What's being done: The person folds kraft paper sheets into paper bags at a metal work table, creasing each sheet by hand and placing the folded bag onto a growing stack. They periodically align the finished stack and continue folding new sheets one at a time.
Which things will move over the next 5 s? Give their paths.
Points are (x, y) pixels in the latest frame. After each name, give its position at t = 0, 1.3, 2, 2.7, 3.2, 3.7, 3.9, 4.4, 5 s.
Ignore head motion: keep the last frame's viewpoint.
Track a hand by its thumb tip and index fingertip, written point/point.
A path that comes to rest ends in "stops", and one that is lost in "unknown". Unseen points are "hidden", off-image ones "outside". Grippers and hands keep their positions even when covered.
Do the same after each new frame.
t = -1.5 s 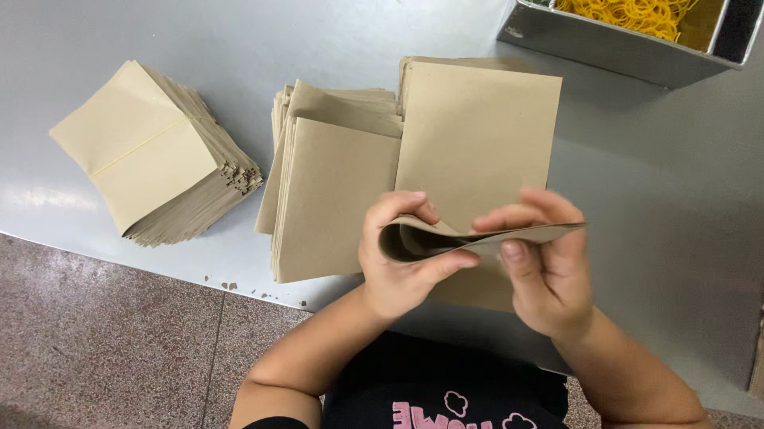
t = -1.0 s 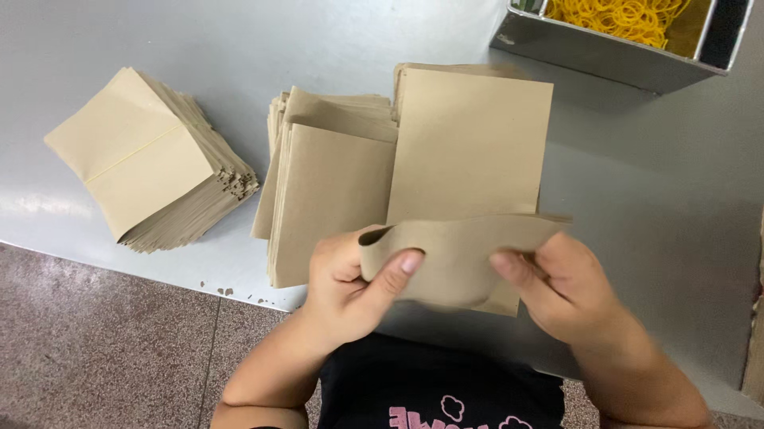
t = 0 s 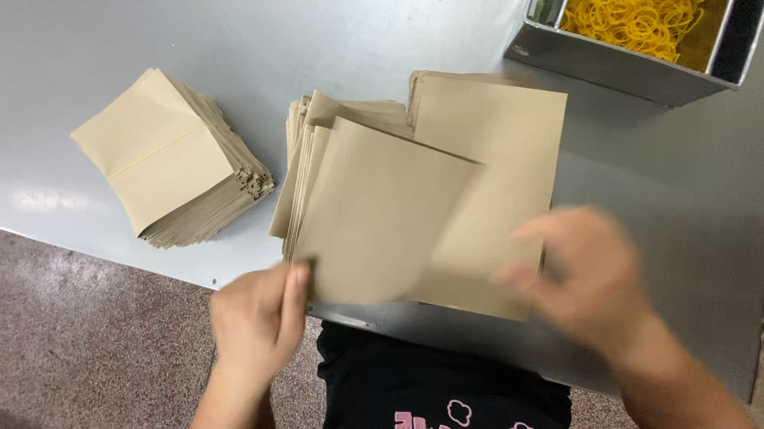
kraft paper sheet: (382, 214) (343, 214) (343, 214) (343, 214) (343, 214) hidden hidden hidden hidden
kraft paper sheet: (483, 197) (478, 192) (443, 263) (490, 268) (508, 302) (348, 206) (345, 212) stops
kraft paper sheet: hidden hidden (481, 189) (481, 189) (481, 189) (481, 189) (481, 189) (480, 190) (501, 249)
left hand: (303, 262)/(313, 271) (422, 300)/(426, 284) (435, 315)/(379, 169) (446, 271)/(440, 257) (446, 333)/(398, 342) (314, 246)/(278, 281) (296, 237)/(266, 238) (394, 309)/(362, 262) (464, 255)/(471, 223)
right hand: (501, 269)/(522, 239) (459, 309)/(448, 280) (533, 333)/(524, 327) (542, 257)/(538, 226) (562, 225)/(569, 230) (450, 315)/(450, 282) (457, 319)/(457, 285) (499, 318)/(496, 307) (545, 251)/(560, 199)

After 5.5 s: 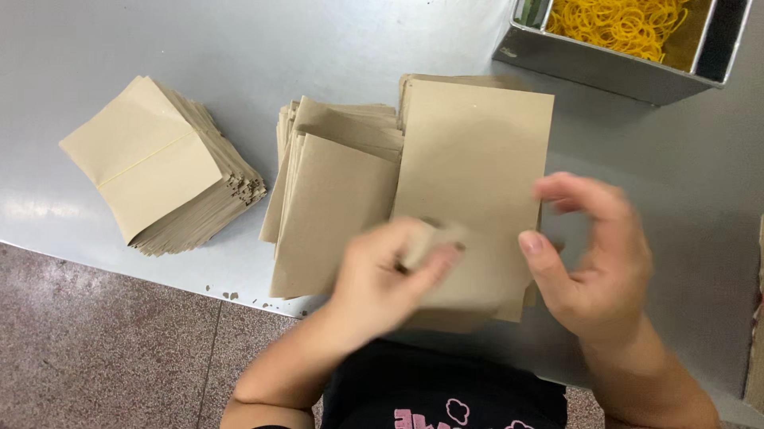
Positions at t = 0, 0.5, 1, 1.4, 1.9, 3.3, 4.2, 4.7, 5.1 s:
kraft paper sheet: (454, 268) (494, 289) (404, 281) (342, 209) (343, 185) (345, 193) (345, 193) (345, 193) hidden
kraft paper sheet: (473, 191) (473, 191) (473, 191) (473, 191) (468, 190) (486, 241) (488, 250) (500, 285) (345, 190)
left hand: (451, 257)/(440, 255) (416, 324)/(380, 345) (355, 307)/(359, 269) (310, 241)/(307, 205) (326, 260)/(350, 202) (477, 263)/(429, 194) (439, 244)/(437, 241) (426, 328)/(403, 335) (297, 240)/(279, 201)
right hand: (524, 247)/(537, 207) (526, 218)/(543, 226) (453, 270)/(474, 246) (444, 317)/(450, 291) (451, 312)/(451, 288) (519, 251)/(549, 171) (504, 242)/(502, 223) (545, 214)/(558, 229) (445, 311)/(446, 258)

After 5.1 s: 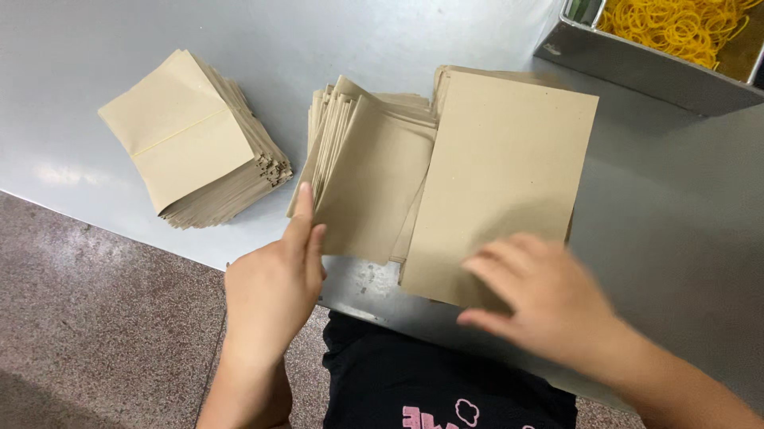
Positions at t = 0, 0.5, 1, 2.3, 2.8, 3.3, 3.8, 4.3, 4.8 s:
kraft paper sheet: (501, 191) (502, 185) (506, 190) (543, 237) (518, 247) (508, 284) (380, 186) (365, 184) (366, 189)
left hand: (321, 227)/(306, 186) (427, 289)/(410, 218) (433, 312)/(453, 273) (495, 266)/(507, 220) (483, 260)/(477, 249) (423, 327)/(387, 337) (337, 204)/(273, 150) (335, 153)/(335, 142) (338, 171)/(328, 138)
right hand: (466, 313)/(472, 259) (481, 300)/(478, 288) (469, 316)/(474, 285) (588, 237)/(630, 172) (585, 248)/(611, 216) (561, 198)/(578, 197) (378, 267)/(352, 202) stops

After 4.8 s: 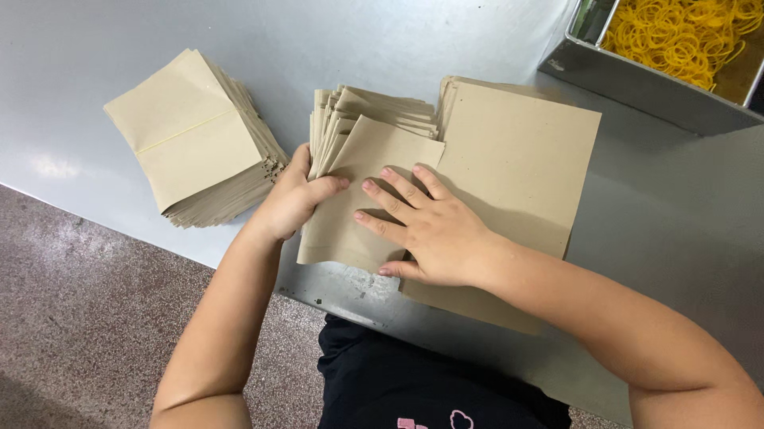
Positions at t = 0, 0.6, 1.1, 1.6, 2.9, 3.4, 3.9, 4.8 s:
kraft paper sheet: (368, 197) (356, 219) hidden hidden hidden hidden hidden hidden
stack of folded kraft paper bags: (368, 176) (353, 164) (514, 195) (556, 207) (560, 173) (546, 184) (570, 191) (548, 161)
left hand: (342, 178)/(332, 144) (318, 220)/(291, 149) (450, 292)/(371, 113) (474, 288)/(421, 114) (461, 234)/(448, 180) (492, 251)/(453, 152) (487, 275)/(402, 94) (468, 220)/(462, 159)
right hand: (382, 274)/(357, 213) (403, 197)/(490, 75) (567, 202)/(565, 132) (599, 234)/(613, 166) (431, 216)/(471, 191) (432, 277)/(490, 148) (575, 263)/(627, 189) (562, 209)/(562, 159)

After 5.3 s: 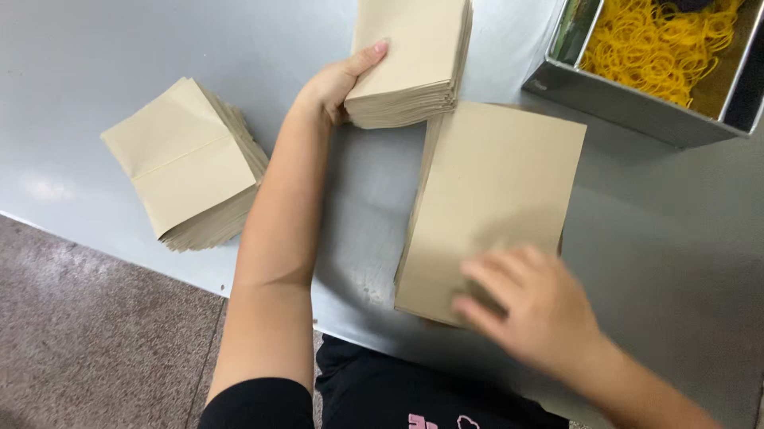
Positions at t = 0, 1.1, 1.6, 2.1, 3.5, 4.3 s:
stack of folded kraft paper bags: (409, 57) (493, 42) (489, 75) stops
kraft paper sheet: (493, 214) (493, 214) (493, 214) (496, 218) (500, 219) (458, 277)
left hand: (391, 30)/(396, 51) outside/(491, 20) (483, 213)/(479, 173) (436, 321)/(436, 309) (415, 331)/(423, 315) (447, 324)/(432, 207)
right hand: (462, 305)/(470, 264) (475, 346)/(474, 296) (479, 338)/(473, 304) (485, 347)/(482, 311) (496, 337)/(498, 327) (528, 343)/(532, 332)

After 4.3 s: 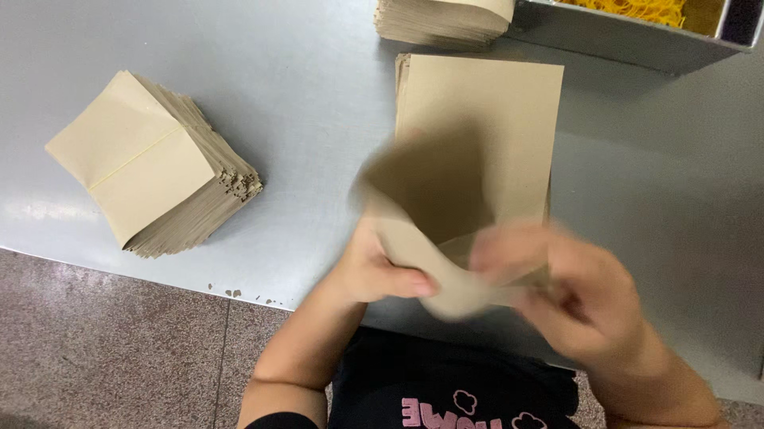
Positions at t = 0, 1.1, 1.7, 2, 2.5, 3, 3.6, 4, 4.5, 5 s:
kraft paper sheet: (436, 232) (509, 319) (347, 173) (341, 172) stops
kraft paper sheet: (489, 155) (489, 155) (489, 155) (489, 155) (477, 173) (516, 207) (484, 267) (503, 277) (343, 191) (343, 191)
left hand: (429, 283)/(399, 161) (480, 329)/(458, 328) (311, 207)/(294, 182) (396, 264)/(391, 214) (429, 242)/(416, 208) (472, 226)/(472, 196) (462, 268)/(468, 256) (396, 281)/(400, 286) (308, 217)/(278, 235) (410, 300)/(422, 256)
right hand: (516, 290)/(518, 278) (523, 285)/(541, 280) (445, 304)/(449, 267) (454, 304)/(456, 265) (508, 280)/(504, 267) (561, 208)/(559, 170) (540, 251)/(554, 213) (577, 201)/(582, 202) (444, 304)/(443, 263) (451, 300)/(447, 265)

